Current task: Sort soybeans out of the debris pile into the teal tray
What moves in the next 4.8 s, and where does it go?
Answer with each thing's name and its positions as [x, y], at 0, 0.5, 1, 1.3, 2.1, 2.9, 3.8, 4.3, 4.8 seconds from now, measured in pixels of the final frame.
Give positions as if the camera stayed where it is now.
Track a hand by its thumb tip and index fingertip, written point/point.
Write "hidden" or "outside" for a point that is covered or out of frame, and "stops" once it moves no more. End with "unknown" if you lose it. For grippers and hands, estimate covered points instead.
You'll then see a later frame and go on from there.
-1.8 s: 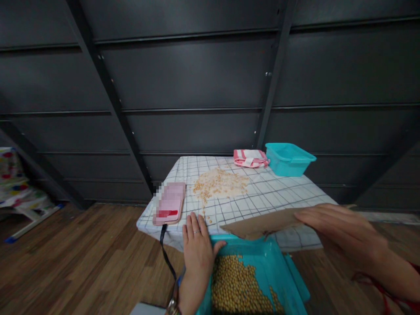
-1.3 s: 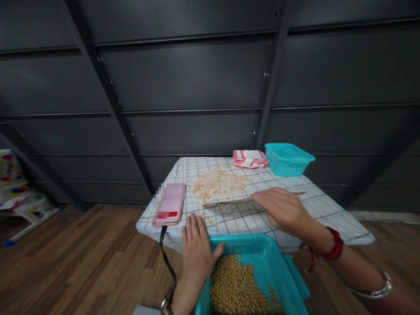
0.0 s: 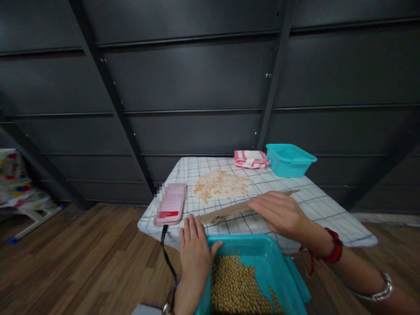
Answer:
brown cardboard strip: [244, 207] [249, 207] [251, 200] [246, 203] [249, 207] [253, 211] [259, 212] [267, 217] [267, 207]
right hand: [263, 207]/[248, 208] [271, 207]/[252, 207] [274, 201]/[253, 199] [267, 201]/[251, 201] [273, 207]/[256, 208] [278, 209]/[262, 211] [289, 209]/[270, 212] [301, 210]/[279, 212] [296, 208]/[273, 209]

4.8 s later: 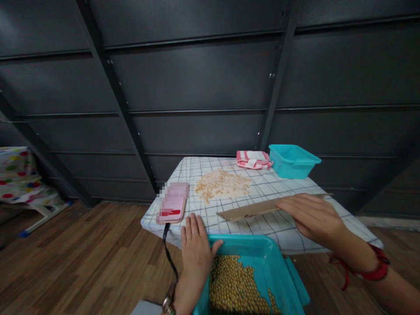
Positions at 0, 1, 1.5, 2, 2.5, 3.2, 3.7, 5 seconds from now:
brown cardboard strip: [268, 207] [241, 212] [249, 222] [250, 208] [249, 197] [257, 184] [214, 174] [219, 175]
right hand: [297, 208]/[274, 209] [259, 213]/[243, 211] [264, 233]/[251, 228] [262, 216]/[248, 211] [262, 202]/[250, 199] [275, 183]/[259, 181] [222, 170]/[218, 172] [230, 170]/[221, 171]

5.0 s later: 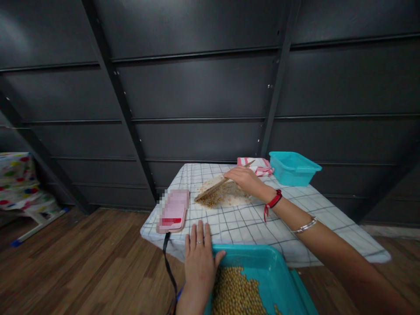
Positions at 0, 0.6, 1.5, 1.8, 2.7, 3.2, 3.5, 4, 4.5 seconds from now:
brown cardboard strip: [222, 183] [228, 180] [249, 186] [251, 197] [257, 204] [261, 202] [262, 203] [263, 202] [264, 206]
right hand: [232, 179]/[224, 179] [239, 177]/[231, 178] [268, 185]/[252, 184] [273, 199]/[257, 199] [281, 208]/[261, 204] [287, 203]/[268, 201] [288, 202]/[270, 201] [289, 202]/[272, 200] [292, 205]/[274, 204]

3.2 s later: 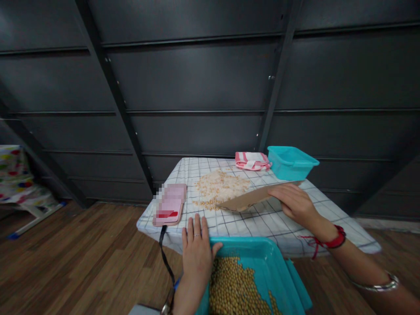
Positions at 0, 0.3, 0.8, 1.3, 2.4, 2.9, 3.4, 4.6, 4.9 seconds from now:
brown cardboard strip: [257, 195] [259, 196] [259, 196] [260, 199] [265, 202] [266, 203] [267, 205] [263, 201] [259, 198]
right hand: [283, 197]/[265, 194] [284, 195]/[267, 195] [285, 195]/[268, 193] [288, 199]/[270, 198] [292, 200]/[275, 200] [294, 201]/[277, 200] [297, 201]/[279, 202] [290, 194]/[272, 198] [284, 192]/[267, 195]

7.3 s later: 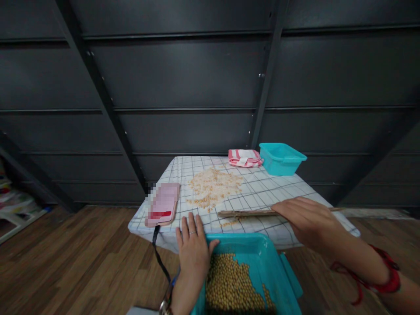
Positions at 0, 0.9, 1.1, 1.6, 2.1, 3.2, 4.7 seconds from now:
brown cardboard strip: [270, 213] [278, 213] [262, 198] [237, 190] [238, 189] [240, 197] [247, 204]
right hand: [293, 214]/[272, 214] [307, 216]/[285, 216] [284, 200]/[266, 200] [253, 192]/[237, 192] [254, 191]/[240, 191] [264, 198]/[246, 196] [272, 204]/[252, 203]

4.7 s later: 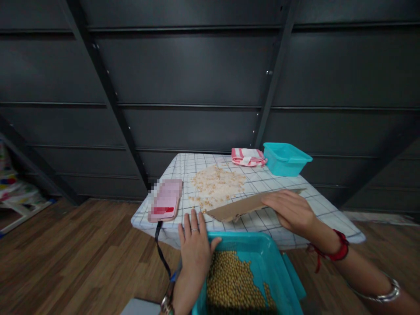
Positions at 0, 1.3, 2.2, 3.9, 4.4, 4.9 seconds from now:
brown cardboard strip: [253, 204] [259, 208] [264, 209] [278, 204] [280, 211] [269, 206]
right hand: [279, 205]/[259, 203] [288, 207]/[271, 208] [297, 207]/[278, 209] [303, 206]/[286, 206] [308, 214]/[289, 213] [294, 206]/[272, 207]

